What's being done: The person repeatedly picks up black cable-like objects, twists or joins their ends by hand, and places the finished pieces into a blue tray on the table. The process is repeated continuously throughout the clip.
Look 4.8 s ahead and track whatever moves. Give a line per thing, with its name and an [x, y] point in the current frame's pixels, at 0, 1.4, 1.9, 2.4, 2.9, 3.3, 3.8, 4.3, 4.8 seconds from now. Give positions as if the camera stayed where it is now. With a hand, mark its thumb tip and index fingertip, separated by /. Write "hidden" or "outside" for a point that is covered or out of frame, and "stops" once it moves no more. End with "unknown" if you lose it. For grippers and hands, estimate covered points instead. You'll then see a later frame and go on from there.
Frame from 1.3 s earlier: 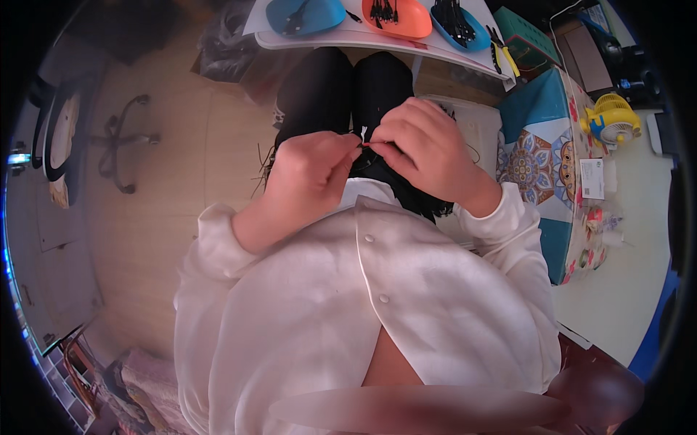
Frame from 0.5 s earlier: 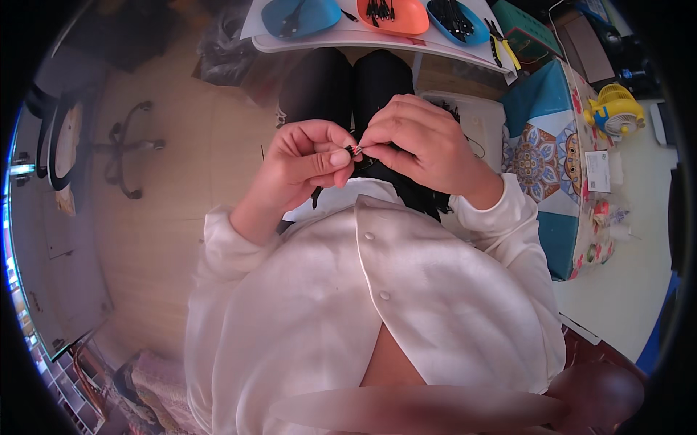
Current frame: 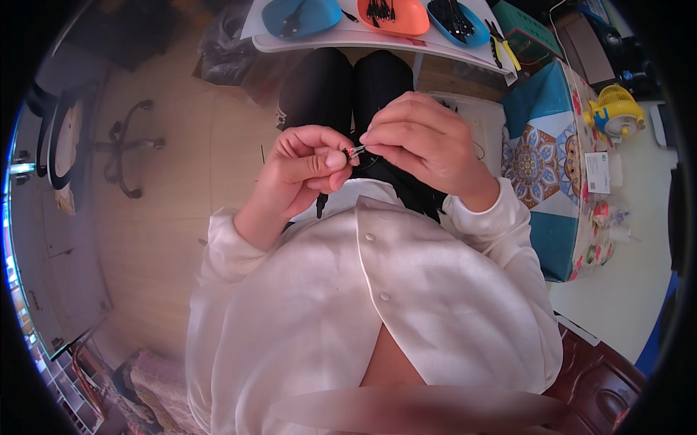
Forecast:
black multi-head USB cable: [347, 156] [357, 162] [356, 140] [373, 105] [359, 22] [320, 35] [309, 45] [311, 44] [294, 36]
left hand: [336, 153]/[348, 153] [351, 166]/[360, 157] [350, 140]/[360, 134] [366, 106]/[375, 103] [353, 13]/[357, 9] outside outside outside outside
right hand: [375, 150]/[374, 133] [383, 166]/[380, 150] [386, 147]/[379, 129] [384, 108]/[394, 94] [391, 60]/[389, 48] [355, 98]/[353, 88] stops

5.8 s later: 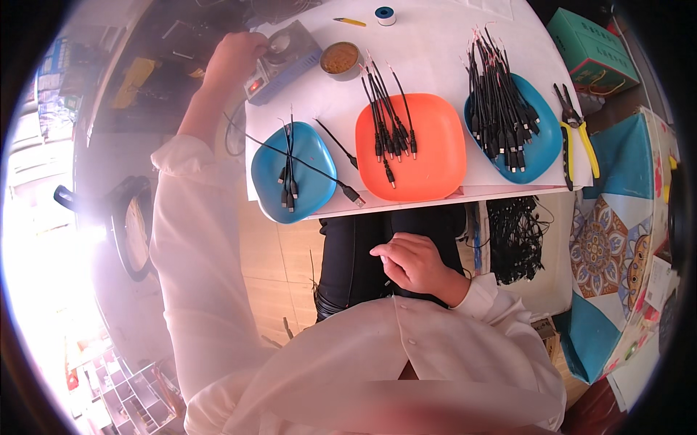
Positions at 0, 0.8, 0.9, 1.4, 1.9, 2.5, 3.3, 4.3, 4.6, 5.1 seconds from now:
black multi-head USB cable: [298, 161] [364, 390] [464, 372] [594, 305] [495, 215] hidden hidden hidden hidden hidden
short black connector cable: hidden hidden hidden hidden hidden [294, 173] [362, 251] [334, 301] [326, 341] [326, 362]
short black connector cable: hidden hidden hidden hidden hidden hidden [372, 238] [339, 306] [334, 345] [329, 363]
short black connector cable: hidden hidden hidden hidden hidden hidden hidden [476, 219] [346, 316] [333, 364]
left hand: [262, 50]/[262, 45] [352, 391]/[354, 376] outside [426, 313]/[446, 287] [280, 254]/[282, 240] [283, 130]/[281, 134] [344, 219]/[359, 211] [317, 282]/[337, 277] [304, 329]/[322, 324] [325, 367]/[342, 364]
right hand: [386, 260]/[379, 252] [402, 329]/[425, 286] [417, 386]/[465, 348] [581, 312]/[579, 297] [487, 194]/[493, 193] [433, 164]/[442, 159] [378, 238]/[395, 234] [474, 206]/[484, 205] [360, 330]/[371, 333] [348, 375]/[346, 364]

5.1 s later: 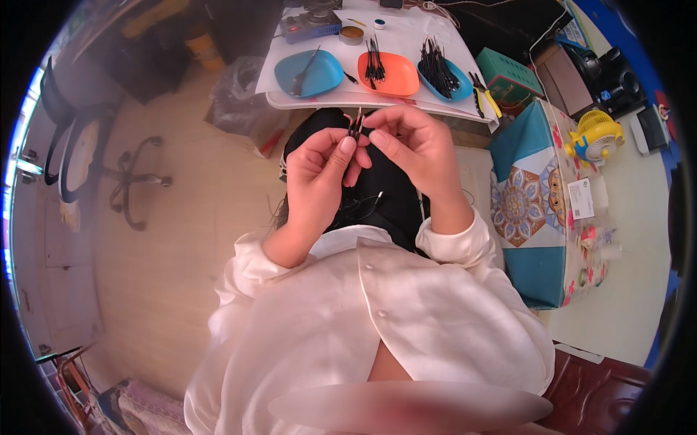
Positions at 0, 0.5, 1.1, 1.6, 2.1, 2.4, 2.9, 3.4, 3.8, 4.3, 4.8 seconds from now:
short black connector cable: [352, 133] [353, 134] [359, 140] [361, 147] [364, 155] [363, 155] [365, 159] [363, 154] [354, 154] [249, 229] [273, 206]
short black connector cable: [355, 133] [356, 135] [362, 141] [364, 148] [366, 156] [365, 156] [367, 160] hidden hidden hidden hidden
short black connector cable: [360, 129] [362, 133] [365, 140] [367, 147] hidden hidden hidden hidden hidden hidden hidden
left hand: [349, 139]/[363, 140] [352, 139]/[361, 142] [356, 145]/[365, 150] [354, 150]/[366, 147] [355, 156]/[368, 160] [354, 157]/[366, 161] [354, 162]/[367, 163] [353, 157]/[368, 161] [342, 156]/[357, 160] [227, 189]/[237, 184] [261, 181]/[274, 179]
right hand: [375, 137]/[373, 128] [369, 134]/[376, 135] [372, 135]/[370, 127] [381, 133]/[374, 130] [373, 143]/[371, 139] [376, 142]/[369, 139] [379, 143]/[376, 143] [374, 149]/[375, 143] [365, 140]/[356, 143] [316, 210]/[321, 203] [331, 219]/[338, 213]

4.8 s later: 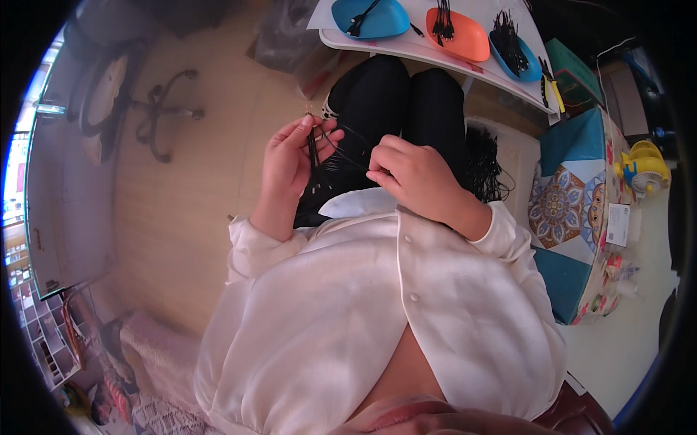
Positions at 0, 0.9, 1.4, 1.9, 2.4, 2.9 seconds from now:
short black connector cable: [313, 150] [345, 120] [379, 122] [403, 109] [406, 116] [415, 145]
long black USB cable: [346, 156] [359, 144] [384, 135] hidden hidden hidden
left hand: [302, 121]/[317, 121] [318, 77]/[340, 78] [374, 94]/[388, 96] [398, 112]/[411, 111] [396, 119]/[413, 131] [405, 142]/[421, 145]
right hand: [376, 175]/[385, 169] [373, 160]/[377, 155] [380, 147]/[391, 139] [418, 112]/[418, 106] [426, 117]/[421, 117] [431, 128]/[422, 132]

